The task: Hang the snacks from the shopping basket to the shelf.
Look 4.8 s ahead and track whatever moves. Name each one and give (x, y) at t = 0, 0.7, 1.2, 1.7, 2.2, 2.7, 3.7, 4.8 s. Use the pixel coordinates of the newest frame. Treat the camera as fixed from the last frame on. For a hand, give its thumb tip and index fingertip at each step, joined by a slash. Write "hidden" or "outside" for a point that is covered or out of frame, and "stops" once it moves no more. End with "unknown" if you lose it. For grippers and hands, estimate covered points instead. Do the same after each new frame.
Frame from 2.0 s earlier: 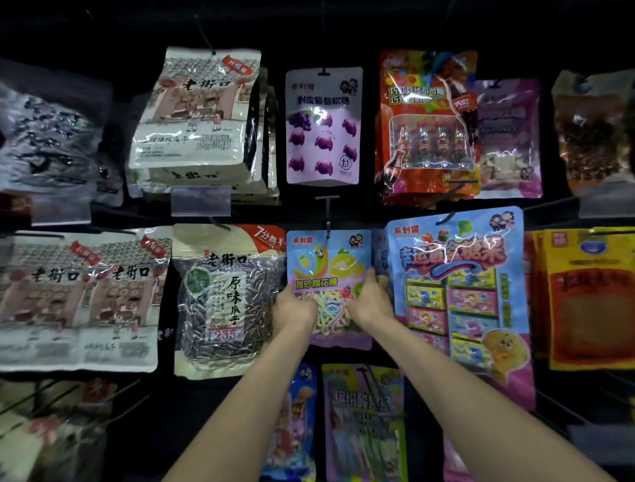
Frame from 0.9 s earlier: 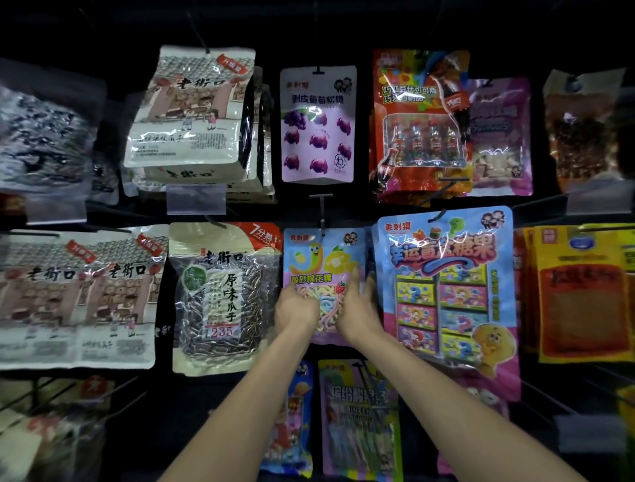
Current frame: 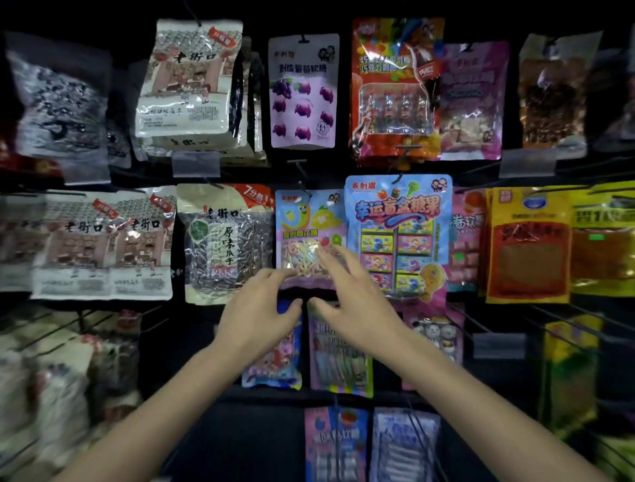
blue and pink marshmallow bag: hidden outside outside outside outside outside (318, 350) (287, 263)
left hand: (301, 297)/(295, 268) outside outside outside outside outside (303, 344)/(258, 311) (291, 258)/(265, 245)
right hand: (309, 297)/(315, 244) outside outside outside outside outside (338, 352)/(386, 286) (307, 273)/(348, 233)

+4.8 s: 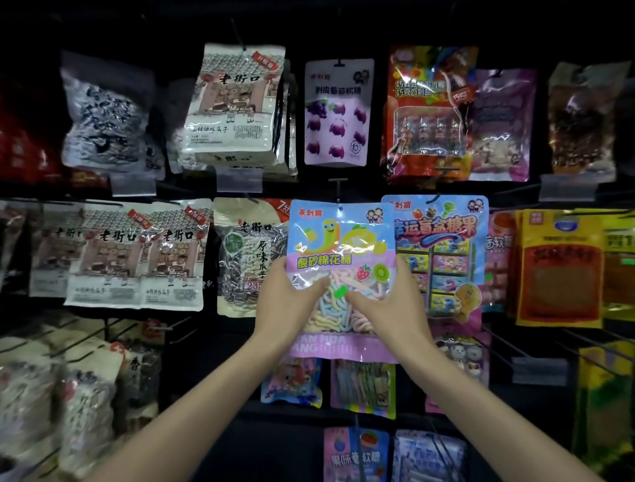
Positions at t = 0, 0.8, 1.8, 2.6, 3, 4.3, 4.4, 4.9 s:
blue and pink marshmallow bag: (340, 280) (339, 274) (338, 265) (337, 260) (337, 260) (331, 260) stops
left hand: (334, 274)/(305, 260) (323, 267)/(299, 251) (325, 265)/(315, 259) (335, 257)/(320, 244) (341, 264)/(316, 247) (347, 315)/(345, 281) (365, 334)/(359, 295) outside
right hand: (348, 290)/(387, 251) (347, 283)/(381, 250) (351, 270)/(380, 250) (356, 265)/(366, 251) (357, 278)/(374, 239) (368, 311)/(372, 261) (384, 337)/(389, 280) outside

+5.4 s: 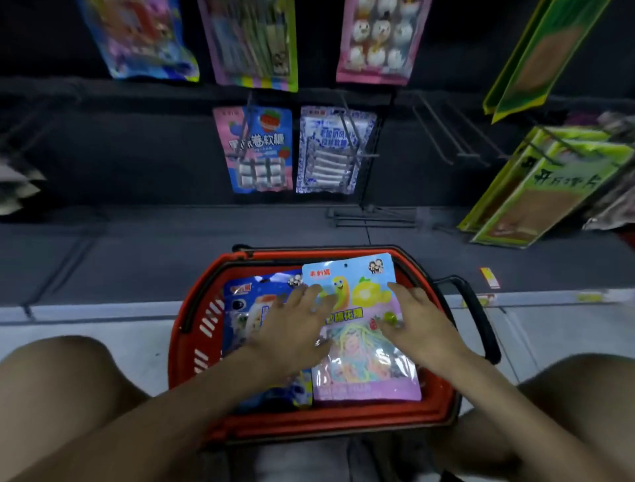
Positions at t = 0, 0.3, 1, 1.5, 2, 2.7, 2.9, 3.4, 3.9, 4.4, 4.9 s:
blue and pink marshmallow bag: (359, 328) (359, 329) (360, 292) (341, 247) (242, 124) hidden hidden hidden hidden outside outside
left hand: (329, 341)/(333, 297) (354, 354)/(346, 302) (341, 288)/(306, 256) (322, 274)/(318, 269) (242, 205)/(218, 167) unknown
right hand: (379, 322)/(390, 283) (380, 335)/(392, 294) (386, 309)/(389, 292) (366, 277)/(371, 260) (298, 180)/(311, 158) unknown

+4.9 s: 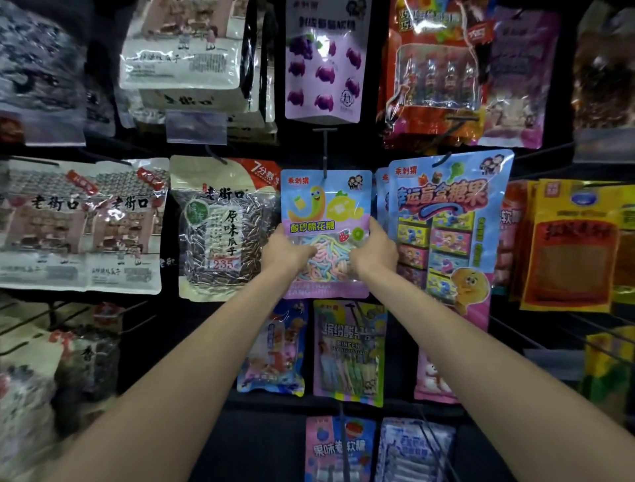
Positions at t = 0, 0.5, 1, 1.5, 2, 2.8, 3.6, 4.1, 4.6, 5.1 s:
blue and pink marshmallow bag: (325, 234) (325, 231) (325, 233) (325, 230) (326, 231) (368, 260) stops
left hand: (314, 250)/(297, 232) (324, 248)/(286, 217) (312, 261)/(303, 219) (322, 257)/(313, 211) (308, 277)/(312, 225) outside/(387, 416) outside outside outside outside
right hand: (360, 252)/(372, 217) (357, 254)/(373, 214) (347, 274)/(349, 233) (346, 274)/(335, 221) (344, 284)/(339, 233) outside/(473, 416) outside outside outside outside

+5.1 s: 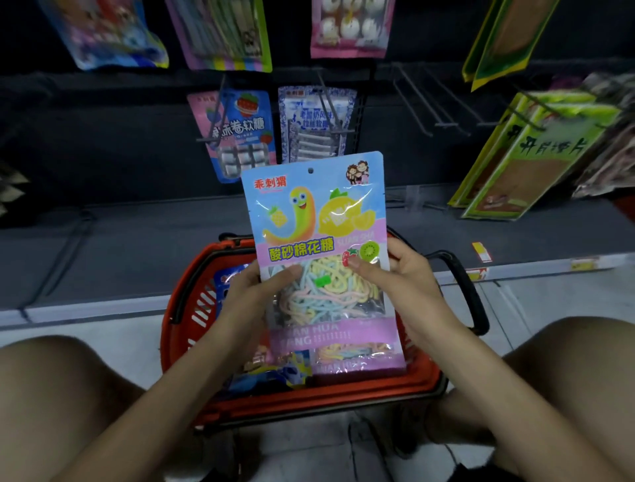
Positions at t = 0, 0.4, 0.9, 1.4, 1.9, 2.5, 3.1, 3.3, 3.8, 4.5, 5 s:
blue and pink marshmallow bag: (320, 252) (255, 187) outside hidden hidden outside outside outside outside outside outside
left hand: (295, 274)/(298, 263) (230, 216)/(231, 206) outside unknown
right hand: (351, 262)/(355, 248) (299, 208)/(310, 186) outside unknown

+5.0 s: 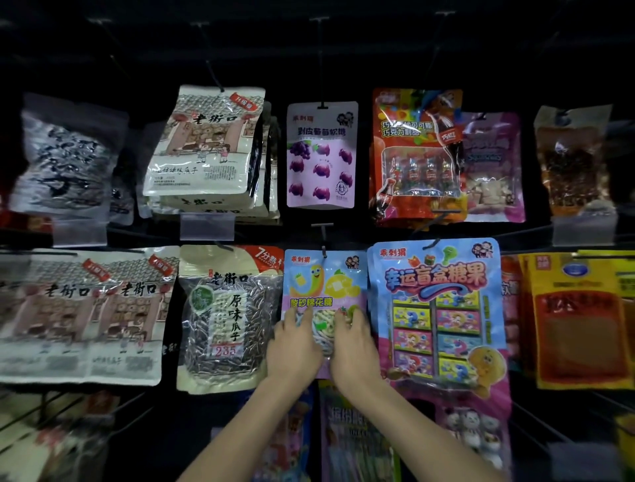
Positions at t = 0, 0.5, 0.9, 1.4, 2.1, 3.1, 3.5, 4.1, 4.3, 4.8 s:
blue and pink marshmallow bag: hidden hidden hidden hidden outside outside outside outside outside (363, 420)
left hand: (310, 346)/(306, 306) (309, 362)/(309, 323) (340, 455)/(327, 389) outside outside outside outside outside outside (320, 389)/(294, 352)
right hand: (339, 349)/(341, 311) (331, 366)/(332, 326) (364, 457)/(370, 375) outside outside outside outside outside outside (373, 387)/(415, 329)

